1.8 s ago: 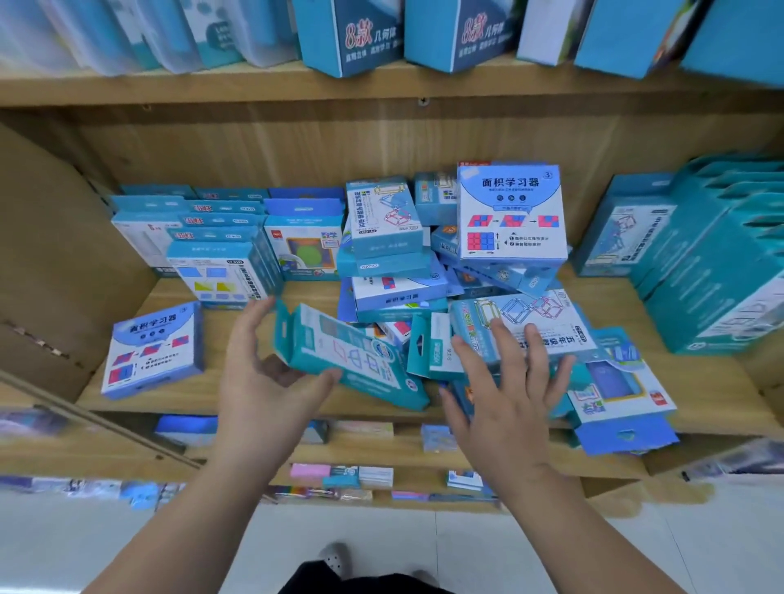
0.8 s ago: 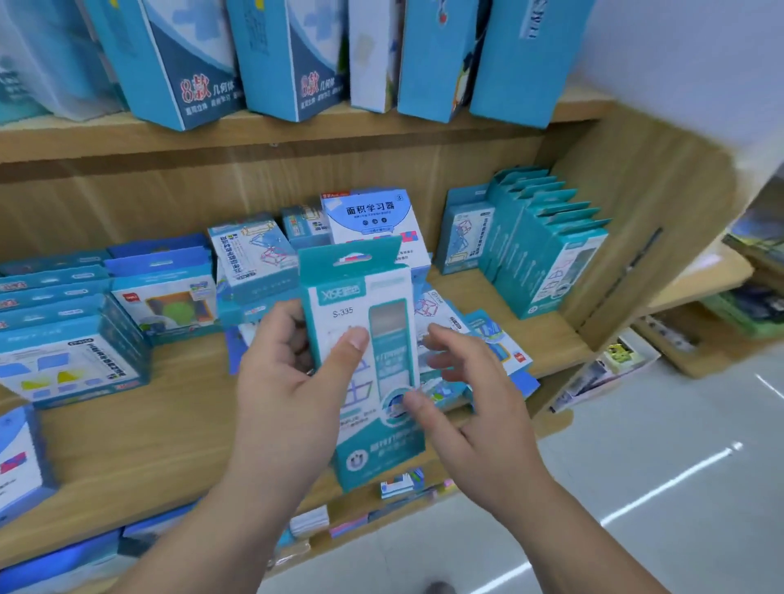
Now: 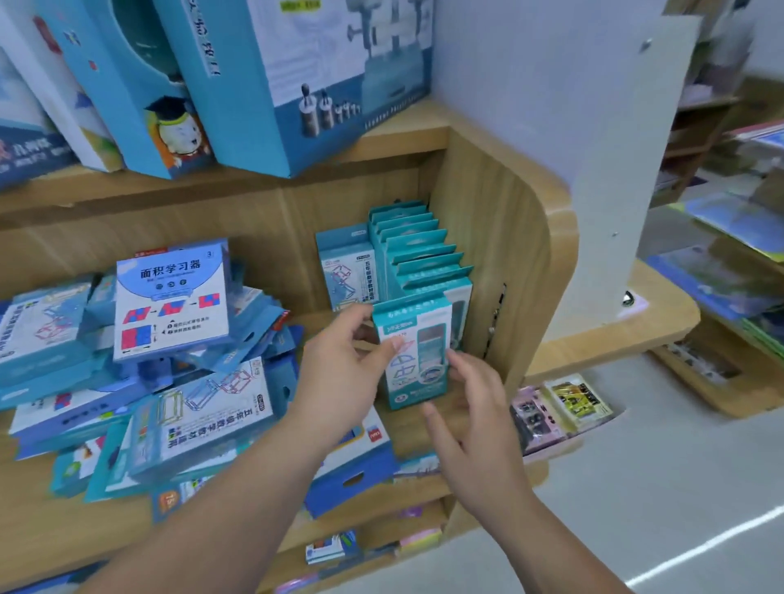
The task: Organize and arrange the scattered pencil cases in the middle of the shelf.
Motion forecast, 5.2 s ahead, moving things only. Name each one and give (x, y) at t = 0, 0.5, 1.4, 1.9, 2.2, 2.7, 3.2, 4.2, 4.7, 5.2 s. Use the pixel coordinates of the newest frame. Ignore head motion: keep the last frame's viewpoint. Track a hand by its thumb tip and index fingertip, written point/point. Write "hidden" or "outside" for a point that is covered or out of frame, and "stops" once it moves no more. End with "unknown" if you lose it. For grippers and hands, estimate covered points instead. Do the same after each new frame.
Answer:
teal geometry kit box with window: (414, 350) (441, 337) (444, 334) (445, 322) stops
light blue box with wireframe solids: (208, 410) (208, 410) (208, 410) (208, 410) (195, 416) (178, 432) (265, 372) (347, 294) (353, 282) (355, 288)
teal geometry kit box with window: (120, 463) (120, 463) (120, 463) (120, 463) (120, 463) (120, 463) (120, 463) (120, 463) (120, 463) (228, 430)
left hand: (400, 338)/(394, 320) (423, 339)/(404, 329) (416, 350)/(395, 330) (207, 406)/(190, 395) (181, 462)/(157, 410) (164, 496)/(158, 396) (246, 380)/(239, 340) (340, 294)/(325, 274) (333, 284)/(331, 274) (208, 391)/(221, 378)
right hand: (430, 401)/(448, 349) (415, 414)/(435, 346) (426, 402)/(431, 353) (280, 436)/(286, 384) (216, 447)/(243, 372) (202, 411)/(275, 362) (296, 347)/(309, 331) (336, 349)/(347, 308) (351, 342)/(360, 298) (252, 422)/(268, 376)

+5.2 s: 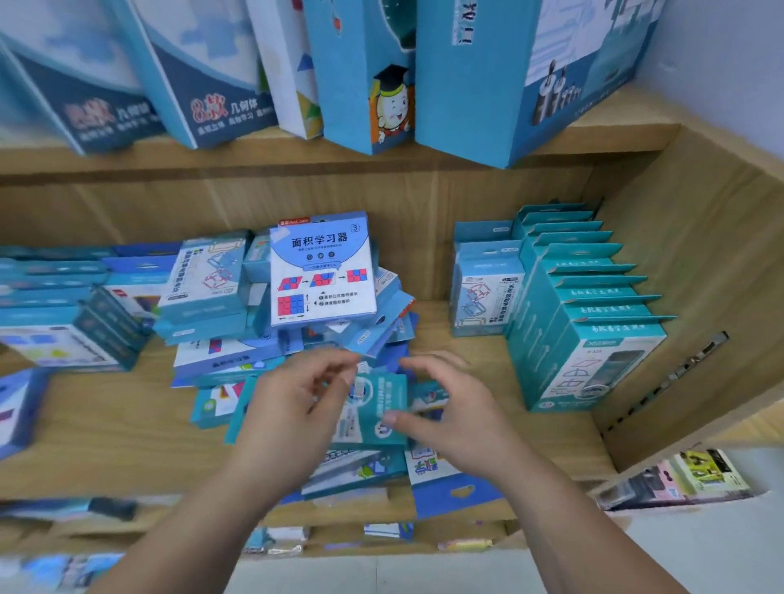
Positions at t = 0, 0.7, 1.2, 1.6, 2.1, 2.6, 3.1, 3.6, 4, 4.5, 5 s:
teal geometry kit box with window: (349, 410) (337, 424) (489, 404) (572, 399) (601, 385) (611, 387) stops
colorful flat shapes box: (318, 426) (318, 426) (318, 426) (318, 426) (318, 426) (318, 426) (318, 426) (334, 422) (347, 430) (357, 425) (357, 425)
counting sticks box with blue tab: (441, 465) (441, 465) (441, 465) (441, 465) (441, 465) (441, 465) (441, 465) (441, 465) (441, 465) (436, 439) (449, 455)
left hand: (349, 374)/(364, 364) (252, 434)/(250, 418) (439, 389)/(447, 361) (557, 370)/(577, 342) (586, 362)/(579, 344) (584, 374)/(575, 354) (397, 393)/(397, 380) (314, 442)/(288, 437) (321, 438)/(277, 416) (378, 488)/(293, 393) (377, 482)/(289, 390)
right hand: (384, 414)/(396, 367) (353, 501)/(357, 404) (484, 472)/(540, 412) (524, 456)/(600, 407) (535, 450)/(610, 387) (553, 450)/(583, 396) (438, 433)/(433, 398) (354, 465)/(354, 394) (402, 429)/(404, 398) (435, 506)/(425, 387) (464, 512)/(430, 387)

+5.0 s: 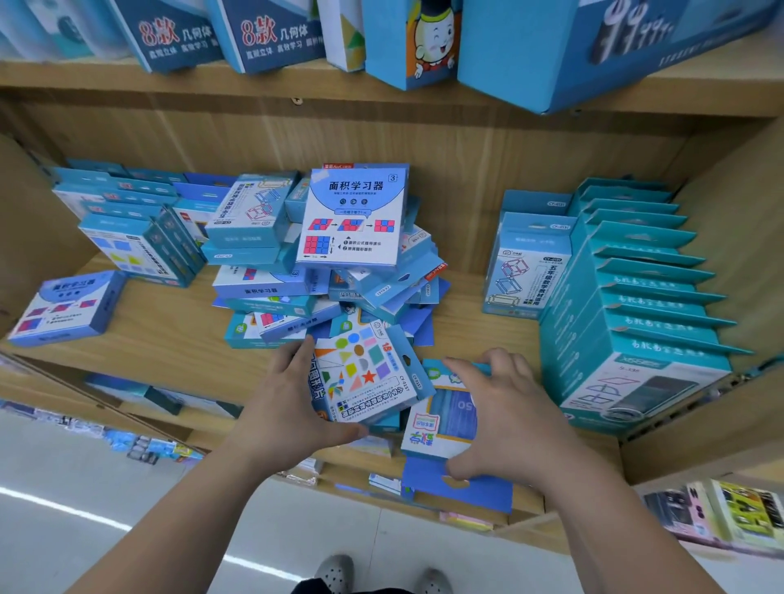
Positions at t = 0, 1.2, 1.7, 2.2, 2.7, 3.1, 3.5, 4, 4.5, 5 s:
colorful flat shapes box: (365, 374) (370, 396) stops
counting sticks box with blue tab: (453, 426) (210, 340) (203, 305) (223, 298) (166, 294) stops
light blue box with wireframe solids: (254, 206) (254, 206) (254, 206) (250, 200) (150, 259) (257, 304) (434, 277) (499, 293) (519, 284) (532, 284)
left hand: (369, 428)/(308, 327) (132, 303)/(133, 289) (142, 269)/(146, 242) (155, 276)/(147, 234) (80, 236)/(124, 161) (223, 350)/(281, 281) (445, 321)/(419, 260) (480, 288)/(470, 271) (497, 281)/(501, 260) (487, 299)/(492, 279)
right hand: (447, 477)/(442, 353) (140, 364)/(210, 277) (177, 315)/(229, 287) (202, 229)/(249, 215) (145, 302)/(151, 220) (250, 337)/(247, 233) (437, 296)/(443, 297) (483, 341)/(510, 304) (484, 352)/(508, 296) (490, 338)/(499, 300)

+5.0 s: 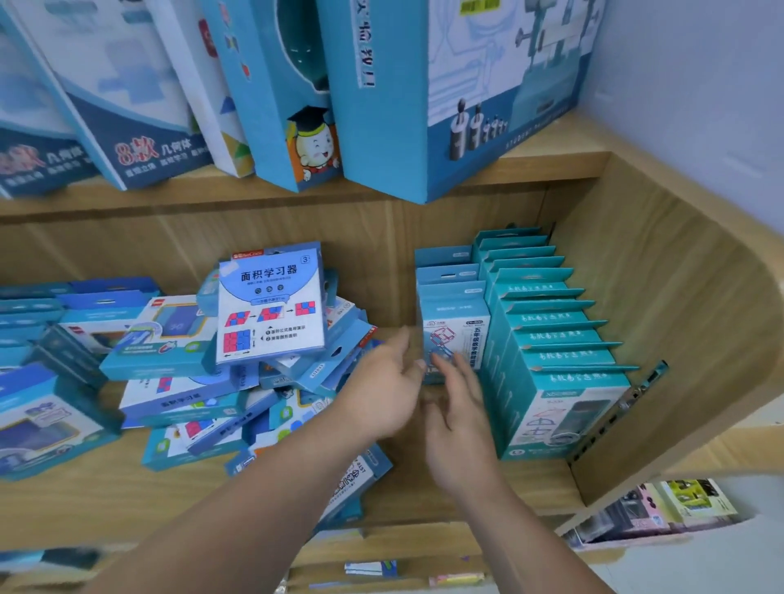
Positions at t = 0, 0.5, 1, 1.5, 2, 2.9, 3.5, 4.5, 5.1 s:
light blue box with wireframe solids: (454, 333) (441, 303) stops
light blue box with wireframe solids: (210, 284) (210, 284) (230, 285) (241, 287) (141, 294) (264, 300) (412, 371) (455, 348) (456, 350)
blue and white area learner box: (270, 305) (270, 305) (277, 294) (292, 290) (262, 285) (236, 307) stops
left hand: (418, 355)/(419, 334) (171, 331)/(158, 317) (227, 315)/(231, 269) (247, 316)/(237, 266) (120, 344)/(94, 286) (231, 395)/(237, 299) (403, 372)/(404, 325) (420, 403)/(433, 335) (422, 413)/(427, 336)
right hand: (429, 393)/(430, 353) (243, 346)/(280, 287) (231, 359)/(278, 276) (251, 342)/(300, 272) (204, 334)/(276, 268) (285, 327)/(296, 303) (437, 398)/(446, 358) (432, 405)/(451, 351) (428, 418)/(445, 372)

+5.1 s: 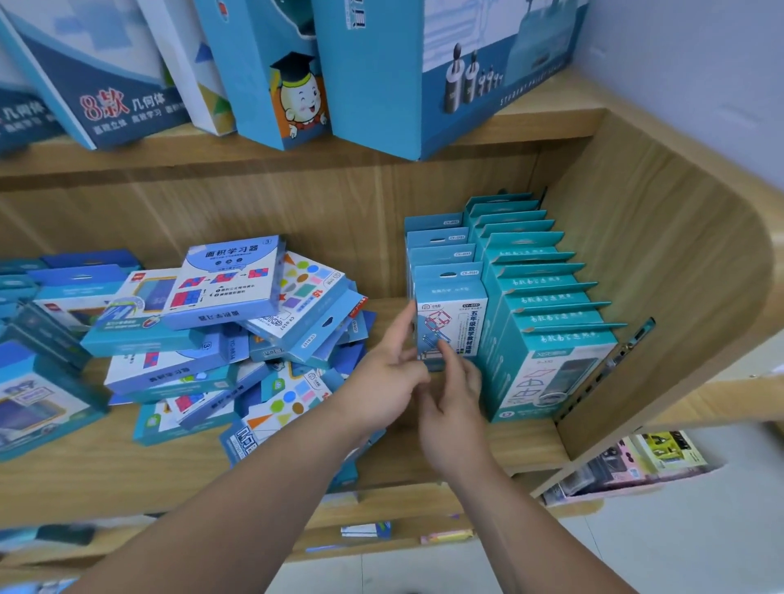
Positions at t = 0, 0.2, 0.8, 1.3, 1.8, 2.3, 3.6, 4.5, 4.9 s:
counting sticks box with blue tab: (39, 404) (39, 404) (39, 404) (39, 404) (39, 404) (39, 404) (39, 404) (42, 392) (7, 399)
blue and white area learner box: (225, 282) (225, 282) (225, 282) (226, 280) (218, 284) (163, 288) outside hidden hidden
counting sticks box with blue tab: (137, 311) (137, 311) (137, 311) (149, 305) (146, 308) (50, 344) outside outside outside
blue and white area learner box: (165, 365) (165, 365) (165, 365) (165, 365) (165, 365) (165, 365) (165, 365) (165, 365) (143, 338)
left hand: (417, 379)/(421, 305) (415, 375)/(420, 305) (130, 329)/(127, 307) (125, 311)/(120, 304) (125, 317)/(80, 276) (20, 365)/outside outside outside outside
right hand: (423, 386)/(439, 341) (425, 383)/(436, 337) (254, 349)/(256, 339) (174, 305)/(221, 298) (163, 319)/(214, 259) (90, 352)/(158, 258) outside outside (50, 357)/(136, 318)

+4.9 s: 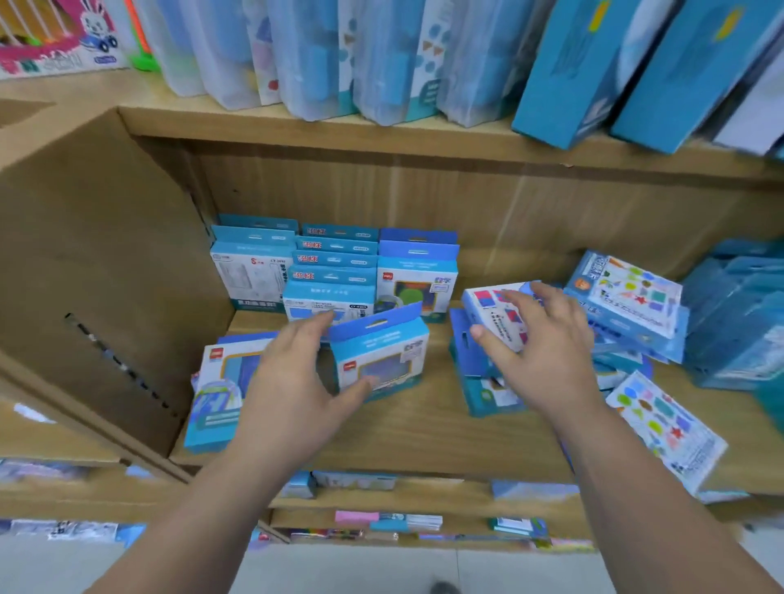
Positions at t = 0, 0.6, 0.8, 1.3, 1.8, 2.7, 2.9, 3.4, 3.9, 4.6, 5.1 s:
counting sticks box with blue tab: (380, 355) (412, 356) (424, 352) (420, 353) (384, 328) (520, 274) (546, 250) (517, 265) (501, 273) stops
blue and white area learner box: (505, 318) (518, 321) (512, 321) (500, 323) (477, 322) (453, 331) stops
left hand: (370, 380)/(331, 314) (415, 341)/(381, 299) (422, 329)/(396, 304) (422, 325)/(389, 300) (383, 296)/(350, 269) (515, 250)/(502, 214) (533, 240)/(516, 214) (508, 254)/(495, 229) (482, 260)/(470, 234) (634, 386)/(591, 355) (629, 324)/(617, 303)
right hand: (477, 326)/(504, 299) (546, 348)/(560, 326) (509, 368)/(544, 326) (522, 356)/(541, 339) (493, 332)/(513, 301) (555, 252)/(553, 216) (566, 244)/(585, 219) (544, 257)/(555, 248) (538, 251)/(538, 246) (683, 354)/(694, 352) (688, 317)/(687, 320)

